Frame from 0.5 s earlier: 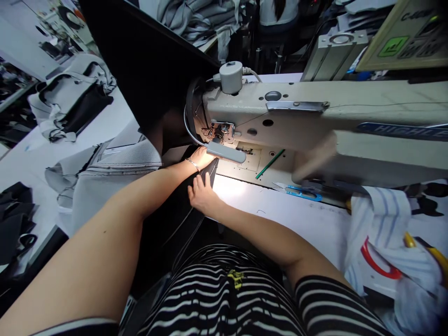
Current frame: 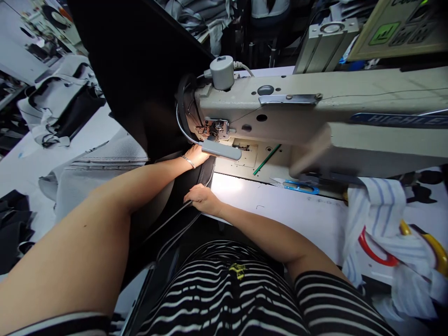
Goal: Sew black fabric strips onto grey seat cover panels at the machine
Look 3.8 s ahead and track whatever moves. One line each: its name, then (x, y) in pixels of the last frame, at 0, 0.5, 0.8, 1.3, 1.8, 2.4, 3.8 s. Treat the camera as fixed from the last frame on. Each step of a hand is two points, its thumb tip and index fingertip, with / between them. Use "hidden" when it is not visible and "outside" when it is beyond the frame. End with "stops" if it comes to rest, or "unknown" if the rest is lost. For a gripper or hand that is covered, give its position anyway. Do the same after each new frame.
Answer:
black and grey seat cover panel: (176, 194) (177, 198) (176, 201) (177, 203) (175, 204) (176, 212) (183, 177)
right hand: (194, 199)/(183, 205) (187, 205)/(185, 207) (188, 206)/(186, 208) (190, 206)/(188, 209) (194, 198)/(189, 201) (199, 211)/(199, 209) (192, 228)/(192, 227)

